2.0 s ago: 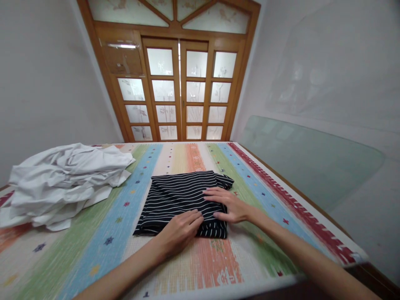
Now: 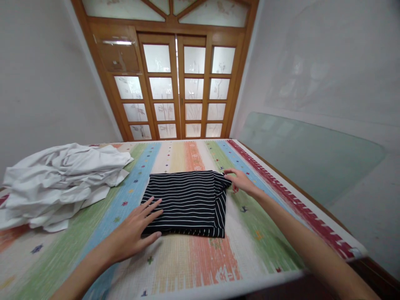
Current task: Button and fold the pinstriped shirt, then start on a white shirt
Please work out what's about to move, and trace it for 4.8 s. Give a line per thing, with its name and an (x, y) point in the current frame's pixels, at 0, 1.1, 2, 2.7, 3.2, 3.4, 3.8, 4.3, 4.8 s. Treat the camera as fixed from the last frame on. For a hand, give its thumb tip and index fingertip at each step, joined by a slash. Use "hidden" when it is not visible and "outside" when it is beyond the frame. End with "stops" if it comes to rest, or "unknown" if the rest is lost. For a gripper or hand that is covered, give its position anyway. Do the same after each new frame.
left hand: (157, 234)/(164, 212) (203, 236)/(210, 228) (220, 193)/(219, 186) (223, 203)/(223, 190) (214, 193)/(213, 182) (205, 202)/(203, 188) (206, 215)/(211, 213) (216, 239)/(222, 221) (142, 234)/(164, 210)
right hand: (224, 177)/(222, 175) (219, 174)/(219, 177) (215, 185)/(214, 173) (214, 174)/(215, 176) (217, 172)/(216, 172) (217, 181)/(214, 178) (219, 186)/(213, 179) (221, 181)/(216, 178) (216, 194)/(214, 189)

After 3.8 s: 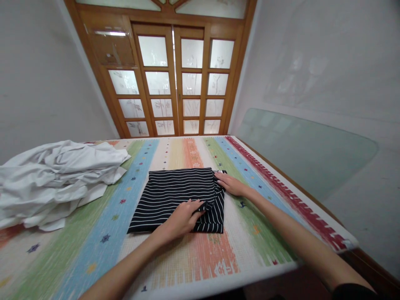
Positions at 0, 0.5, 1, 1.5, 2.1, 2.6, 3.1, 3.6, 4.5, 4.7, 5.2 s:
black pinstriped shirt: (180, 197) (180, 202) (184, 199) (182, 200) (182, 195) (182, 197) (181, 197) (181, 196) (181, 196) (184, 194) (198, 193)
left hand: (205, 211)/(209, 209) (214, 234)/(221, 217) (141, 231)/(163, 207) (141, 221)/(150, 201) (131, 219)/(142, 211) (135, 195)/(136, 194) (157, 182)/(155, 170) (153, 176)/(150, 173) (148, 199)/(137, 186) (157, 206)/(143, 189) (176, 206)/(178, 197)
right hand: (217, 182)/(211, 176) (219, 178)/(214, 175) (214, 190)/(212, 185) (215, 193)/(211, 187) (199, 214)/(192, 213) (200, 221)/(193, 221) (200, 216)/(197, 217) unknown

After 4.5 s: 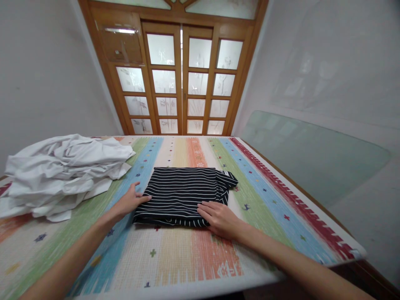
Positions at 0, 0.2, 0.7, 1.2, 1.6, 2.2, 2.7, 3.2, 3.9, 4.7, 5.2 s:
black pinstriped shirt: (185, 195) (189, 193) (208, 196) (210, 190) (223, 188) (221, 178) (227, 172) (233, 160) (235, 162) stops
white shirt: (75, 157) (75, 157) (75, 157) (75, 157) (75, 157) (75, 157) (75, 157) (75, 157) (75, 157) (72, 158) (121, 160)
left hand: (153, 196)/(142, 183) (161, 203)/(148, 186) (181, 204)/(183, 195) (176, 213)/(179, 198) (196, 232)/(202, 226) (190, 202)/(194, 197) (190, 203)/(194, 200) (190, 204)/(194, 196) (189, 204)/(193, 195) (114, 157)/(104, 150) (185, 162)/(186, 147)
right hand: (207, 221)/(196, 212) (221, 206)/(207, 203) (227, 186)/(225, 177) (219, 209)/(227, 188) (232, 186)/(233, 172) (191, 191)/(196, 176) (203, 179)/(208, 167) (215, 167)/(218, 158) (218, 173)/(218, 167) (219, 174)/(217, 167) (205, 162)/(201, 163)

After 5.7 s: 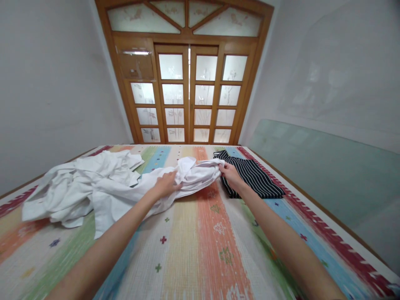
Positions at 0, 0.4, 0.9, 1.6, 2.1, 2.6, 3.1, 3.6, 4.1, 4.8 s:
white shirt: (164, 185) (170, 180) (172, 184) (178, 186) (170, 183) (174, 186) (175, 187) (174, 190) (172, 191) (173, 198)
left hand: (177, 184)/(178, 175) (146, 169)/(148, 167) (154, 182)/(160, 176) (169, 191)/(168, 194) (135, 184)/(139, 181) (176, 196)/(172, 197) (178, 200)/(185, 193) (169, 187)/(164, 179) (161, 193)/(163, 188) (168, 183)/(164, 184)
right hand: (216, 166)/(215, 166) (235, 151)/(234, 153) (222, 166)/(221, 161) (213, 176)/(213, 180) (226, 170)/(223, 173) (199, 192)/(199, 182) (200, 192)/(197, 183) (207, 189)/(204, 189) (200, 193)/(196, 190) (195, 208)/(199, 211)

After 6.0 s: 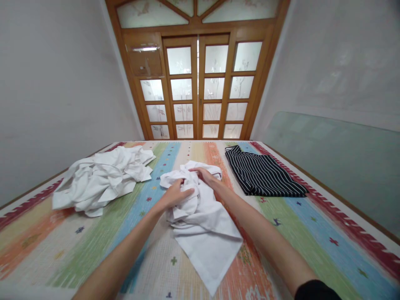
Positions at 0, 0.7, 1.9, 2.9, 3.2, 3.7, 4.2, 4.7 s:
white shirt: (201, 212) (214, 213) (216, 203) (215, 209) stops
left hand: (193, 190)/(187, 181) (209, 185)/(211, 179) unknown
right hand: (190, 170)/(186, 175) (197, 163)/(203, 169) (228, 157)/(223, 157) (220, 160)/(217, 166) (219, 164)/(222, 164) (221, 175)/(221, 176) (220, 169)/(225, 172) (218, 180)/(222, 182)

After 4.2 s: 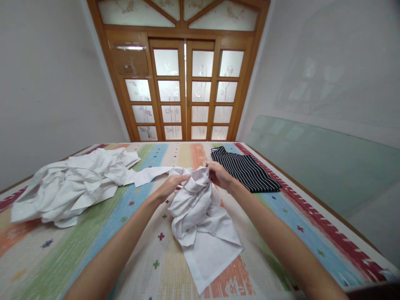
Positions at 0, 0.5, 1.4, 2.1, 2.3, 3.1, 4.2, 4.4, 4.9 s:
white shirt: (199, 212) (200, 211) (200, 207) (200, 203) (198, 204) (194, 202) (186, 188) (183, 192) (179, 201)
left hand: (189, 175)/(190, 184) (175, 168)/(172, 167) (188, 184)/(191, 182) (183, 161)/(181, 156) (183, 161)/(185, 159) (159, 165)/(166, 160) (143, 156)/(141, 157) (139, 155)/(139, 157) (144, 180)/(141, 179)
right hand: (203, 169)/(208, 172) (201, 180)/(206, 181) (214, 152)/(215, 154) (213, 163)/(205, 155) (196, 167)/(194, 165) (208, 146)/(207, 149) (225, 128)/(225, 130) (212, 141)/(209, 140) (187, 168)/(189, 167)

